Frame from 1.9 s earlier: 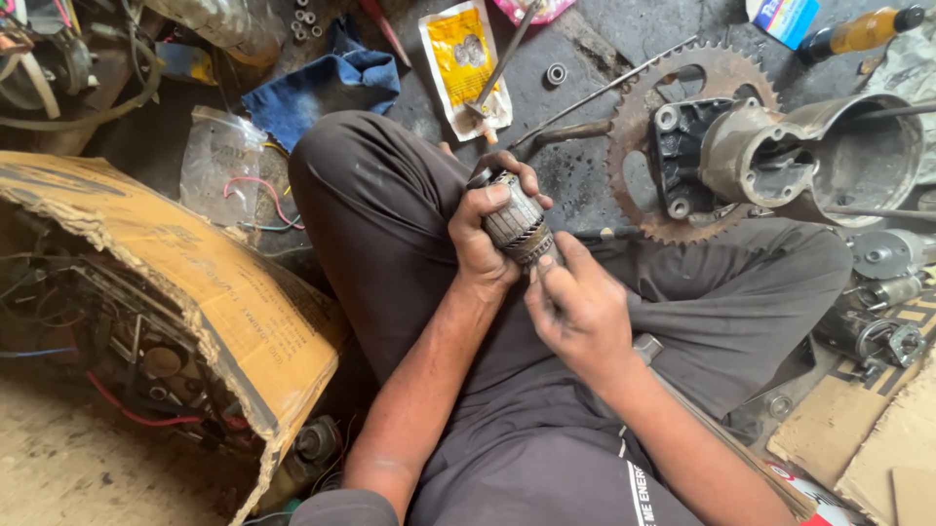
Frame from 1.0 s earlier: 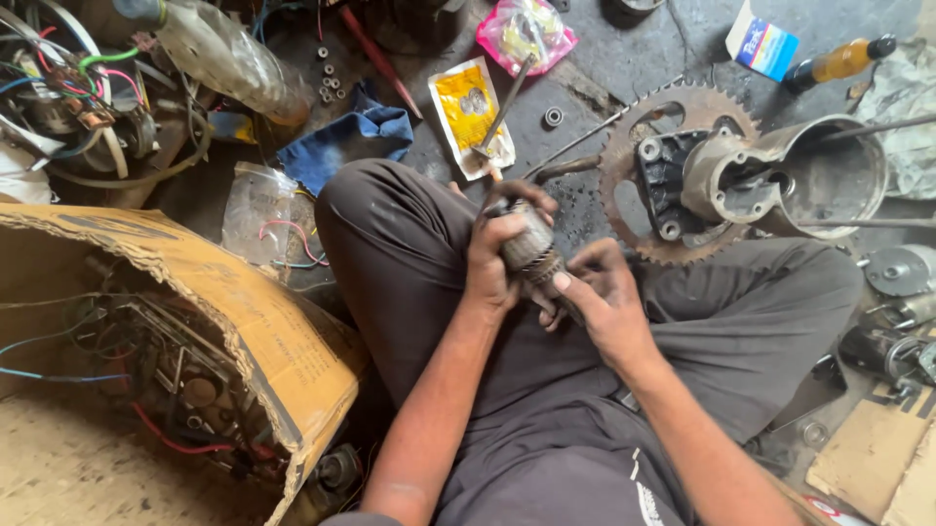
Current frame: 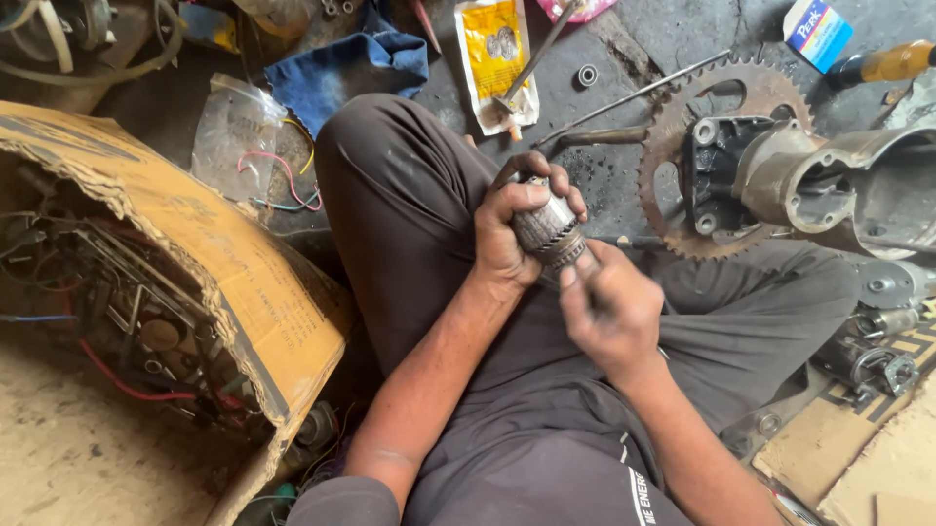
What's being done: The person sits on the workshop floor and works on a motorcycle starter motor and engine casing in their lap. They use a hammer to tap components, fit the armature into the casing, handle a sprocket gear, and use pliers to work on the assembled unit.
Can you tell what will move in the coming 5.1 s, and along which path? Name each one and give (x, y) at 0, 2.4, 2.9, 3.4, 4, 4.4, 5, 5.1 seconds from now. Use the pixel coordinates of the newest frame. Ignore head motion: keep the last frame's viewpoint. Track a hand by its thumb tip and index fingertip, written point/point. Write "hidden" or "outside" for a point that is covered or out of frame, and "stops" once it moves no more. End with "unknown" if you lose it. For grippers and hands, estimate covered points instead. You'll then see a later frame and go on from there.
starter motor armature: (550, 229) (538, 176) (546, 200) (527, 278) (509, 354) stops
red-handled pliers: hidden hidden hidden hidden (728, 338) (788, 367) (841, 342) (804, 298)
metal starter motor casing: (819, 178) (819, 178) (819, 178) (819, 178) (819, 178) (863, 188) (793, 26) (745, 30)
left hand: (535, 195)/(544, 171) (534, 125)/(544, 106) (531, 146)/(542, 135) (544, 246)/(541, 218) (611, 290)/(625, 197) (728, 226)/(791, 113) (692, 34)/(732, 41) (654, 16)/(706, 36)

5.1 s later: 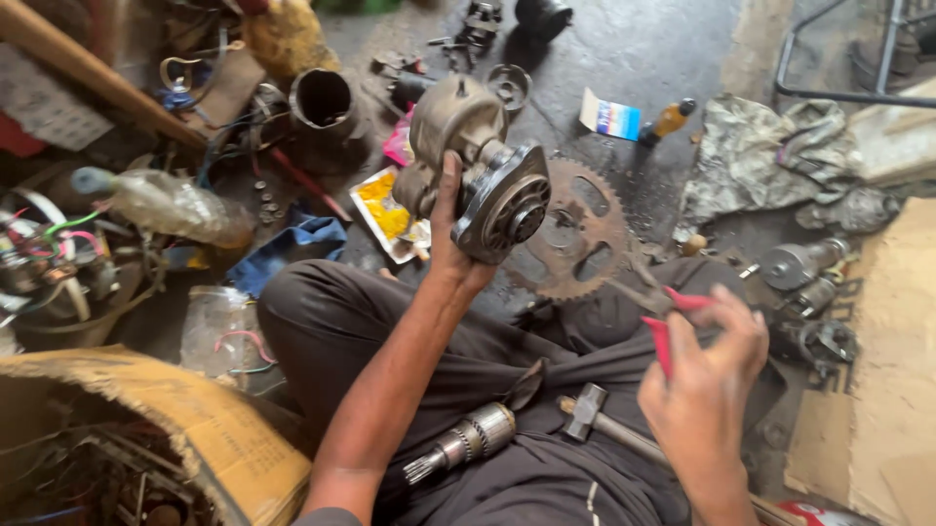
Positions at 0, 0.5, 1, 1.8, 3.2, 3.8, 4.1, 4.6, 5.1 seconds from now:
red-handled pliers: (663, 307) (560, 249) (556, 256) (555, 266) (589, 290) (560, 280) (560, 285) (554, 336) (560, 327)
metal starter motor casing: (471, 164) (354, 180) (357, 184) (385, 195) (431, 192) (432, 195) (439, 200) (472, 215) (462, 213)
left hand: (448, 165)/(494, 162) (428, 169)/(463, 163) (432, 182)/(462, 173) (446, 194)/(472, 189) (420, 190)/(471, 175) (447, 202)/(474, 190) (459, 211)/(485, 208) (476, 232)/(504, 230) (466, 229)/(493, 219)
right hand: (663, 362)/(669, 318) (586, 290)/(577, 248) (581, 305)/(578, 266) (576, 317)/(577, 285) (609, 344)/(608, 304) (573, 338)/(576, 291) (576, 327)/(578, 298) (573, 389)/(553, 385) (556, 366)/(566, 364)

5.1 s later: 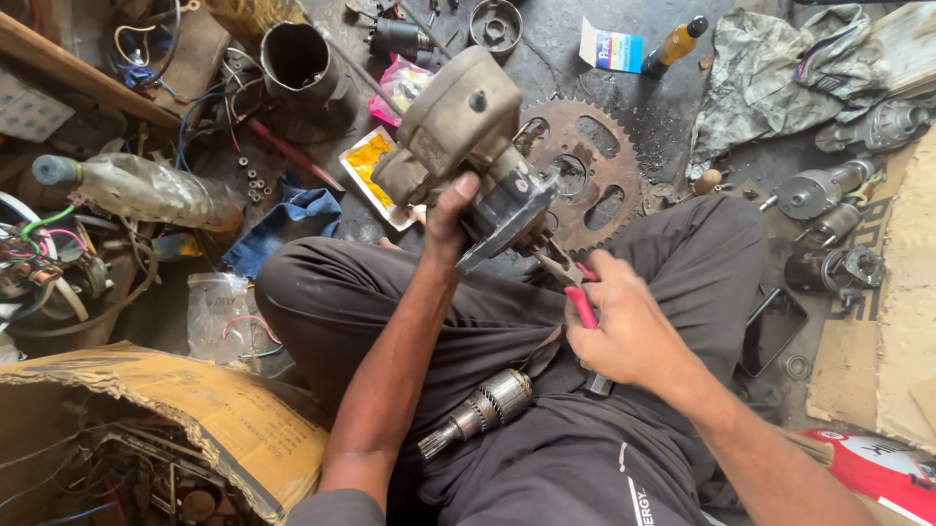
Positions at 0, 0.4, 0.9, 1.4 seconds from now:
red-handled pliers: (573, 278) (571, 286) (574, 299) (573, 270)
metal starter motor casing: (465, 153) (484, 159) (490, 161) (466, 149)
left hand: (466, 183)/(493, 170) (485, 189)/(507, 178) (491, 187)/(509, 185) (471, 176)/(488, 172)
right hand: (573, 318)/(583, 315) (568, 331)/(569, 327) (566, 334)/(574, 337) (578, 307)/(594, 305)

